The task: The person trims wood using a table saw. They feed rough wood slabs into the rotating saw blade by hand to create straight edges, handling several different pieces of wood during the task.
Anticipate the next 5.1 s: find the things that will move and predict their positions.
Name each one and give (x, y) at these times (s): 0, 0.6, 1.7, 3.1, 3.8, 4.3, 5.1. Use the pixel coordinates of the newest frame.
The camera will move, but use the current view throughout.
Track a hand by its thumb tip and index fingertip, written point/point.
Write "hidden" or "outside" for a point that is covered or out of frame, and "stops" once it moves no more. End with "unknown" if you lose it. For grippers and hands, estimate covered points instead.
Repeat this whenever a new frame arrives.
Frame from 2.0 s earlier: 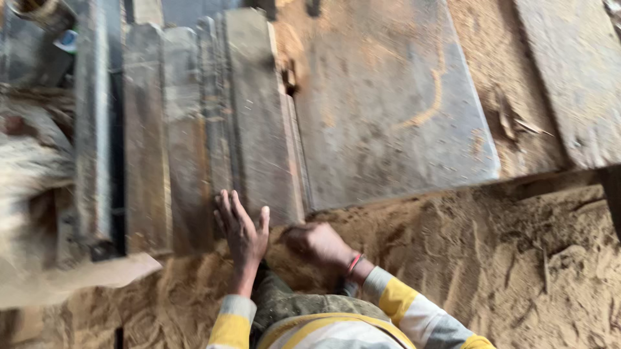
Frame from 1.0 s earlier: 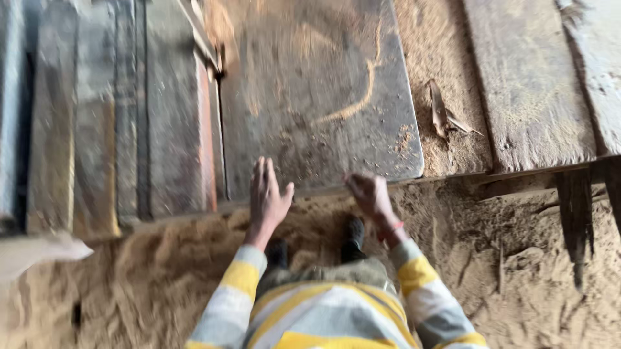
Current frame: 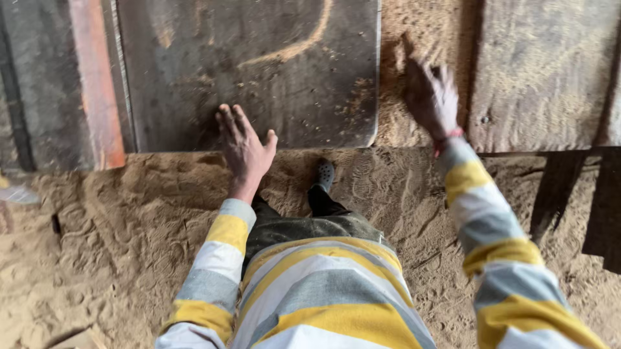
long wood slab with bark edge: hidden hidden (313, 184) (191, 343) (210, 327) (191, 321) (193, 310)
small bark scraps: (413, 60) (560, 117) hidden hidden hidden hidden hidden
left hand: (270, 130)/(231, 104) (317, 112)/(284, 80) (265, 244)/(283, 245) outside outside (205, 342)/(222, 341) (205, 334)/(222, 331)
right hand: (409, 84)/(417, 52) (590, 114)/(572, 110) (353, 287)/(341, 267) outside outside outside outside

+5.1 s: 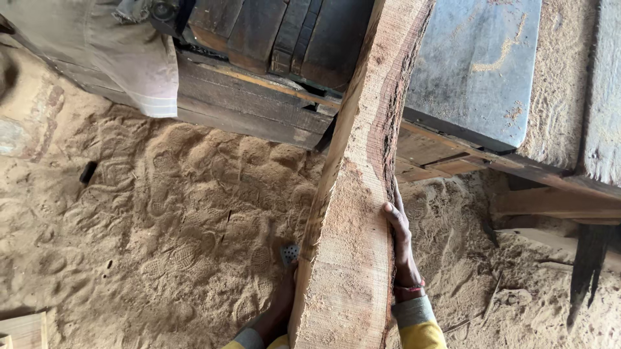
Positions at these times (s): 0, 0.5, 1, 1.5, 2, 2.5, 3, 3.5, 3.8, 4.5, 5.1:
long wood slab with bark edge: (363, 174) (360, 172) (359, 171) (359, 174) (357, 172) (362, 168) (364, 166) (364, 169) (362, 171) (370, 154) (365, 154)
left hand: (293, 265)/(309, 270) (293, 259)/(312, 268) (366, 217)/(331, 156) (372, 222)/(331, 157) (372, 215)/(331, 152) (376, 212)/(333, 149) (376, 205)/(336, 142) (377, 204)/(336, 141) (377, 200)/(337, 139) (388, 189)/(343, 127) (372, 206)/(331, 147)
right hand: (387, 206)/(388, 179) (387, 205)/(389, 174) (379, 261)/(383, 245) (376, 270)/(371, 268) (377, 266)/(373, 269) (381, 260)/(378, 242) (383, 255)/(368, 248) (383, 253)/(379, 228) (382, 251)/(370, 237) (399, 231)/(390, 226) (389, 249)/(386, 232)

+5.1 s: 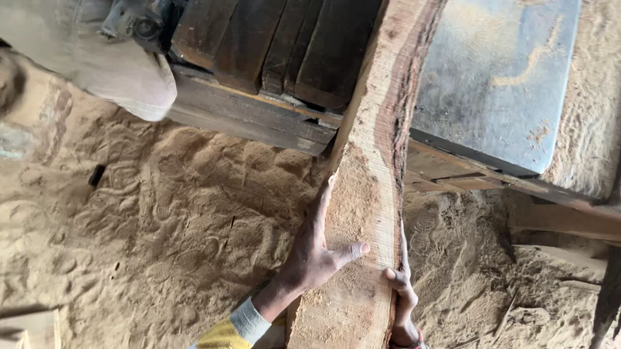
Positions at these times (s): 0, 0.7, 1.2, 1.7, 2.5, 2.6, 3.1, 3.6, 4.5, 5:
long wood slab with bark edge: (369, 174) (371, 173) (371, 171) (376, 161) (380, 151) (381, 151) (388, 139) (396, 122) (400, 89) (402, 87)
left hand: (367, 247)/(326, 177) (371, 240)/(329, 175) (373, 228)/(331, 166) (378, 216)/(336, 154) (386, 193)/(343, 137) (387, 189)/(343, 135) (395, 171)/(353, 116) (403, 150)/(361, 97) (404, 121)/(365, 74) (403, 125)/(366, 79)
right hand: (392, 273)/(392, 250) (396, 271)/(395, 256) (393, 266)/(403, 236) (398, 248)/(401, 211) (414, 240)/(409, 249) (416, 241)/(411, 250) (428, 224)/(412, 226) (436, 206)/(429, 215) (427, 169)/(435, 160) (414, 161)/(432, 144)

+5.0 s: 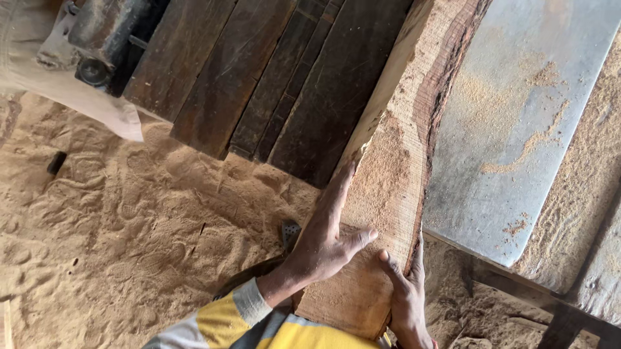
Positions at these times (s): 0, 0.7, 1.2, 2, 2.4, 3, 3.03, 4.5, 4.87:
long wood slab with bark edge: (390, 170) (389, 165) (394, 158) (400, 129) (407, 115) (419, 90) (420, 88) (431, 66) (415, 74)
left hand: (375, 232)/(347, 164) (373, 245)/(342, 171) (374, 234)/(345, 163) (372, 220)/(344, 151) (373, 215)/(345, 149) (388, 192)/(360, 127) (389, 190)/(360, 125) (408, 147)/(377, 80) (385, 163)/(359, 94)
right hand: (382, 255)/(408, 226) (379, 251)/(413, 218) (382, 243)/(414, 214) (389, 211)/(417, 182) (394, 193)/(417, 167) (413, 166)/(431, 143) (414, 165)/(432, 142) (434, 122)/(443, 101) (443, 140)/(451, 111)

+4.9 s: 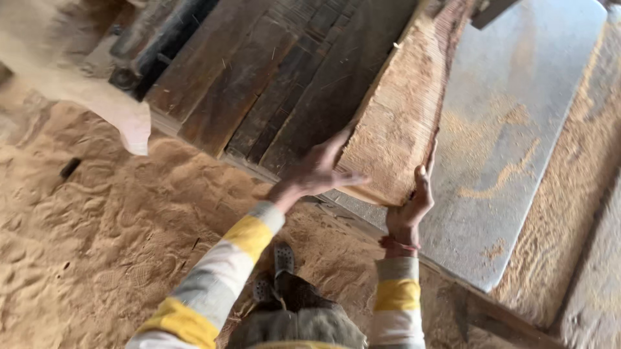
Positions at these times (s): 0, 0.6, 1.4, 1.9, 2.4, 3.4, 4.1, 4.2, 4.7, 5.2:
long wood slab with bark edge: (403, 107) (407, 104) (415, 82) (415, 80) (420, 79) (425, 77) (426, 83) (426, 85) (427, 88) (427, 92)
left hand: (370, 180)/(353, 120) (359, 187)/(354, 124) (372, 155)/(366, 99) (377, 145)/(371, 91) (384, 140)/(378, 87) (397, 126)/(390, 72) (381, 106)/(381, 91) (382, 104)/(383, 89) (385, 105)/(385, 90) (384, 103)/(389, 88)
right hand: (425, 166)/(436, 142) (406, 177)/(418, 158) (425, 153)/(434, 133) (443, 141)/(447, 116) (447, 136)/(457, 111) (459, 121)/(465, 96) (465, 116)/(474, 92) (465, 119)/(475, 96) (466, 115)/(475, 93) (470, 118)/(481, 94)

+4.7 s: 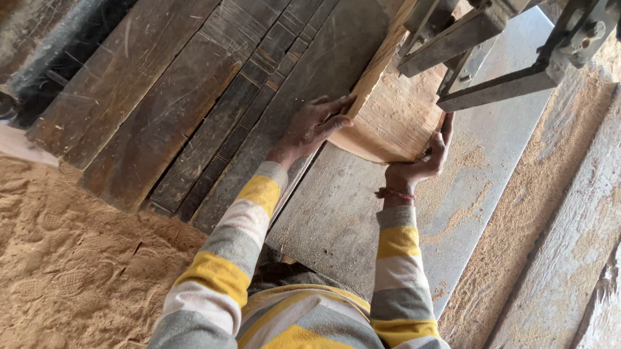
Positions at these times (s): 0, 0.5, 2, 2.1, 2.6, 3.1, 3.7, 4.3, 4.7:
long wood slab with bark edge: (400, 102) (399, 105) (389, 100) (391, 93) (416, 56) (422, 66) (361, 194) (271, 295) (229, 316)
left hand: (349, 121)/(353, 96) (348, 118)/(358, 95) (341, 94)/(348, 82) (324, 87)/(334, 75) (278, 166)/(263, 132) (279, 185)/(257, 147) (288, 227)/(297, 198) (192, 328)/(209, 324) (160, 342)/(183, 347)
right hand: (439, 139)/(453, 110) (442, 139)/(458, 110) (442, 109)/(439, 97) (451, 107)/(447, 90) (499, 39)/(487, 31) (470, 51)/(465, 49) (352, 267)/(364, 240) outside/(288, 319) outside

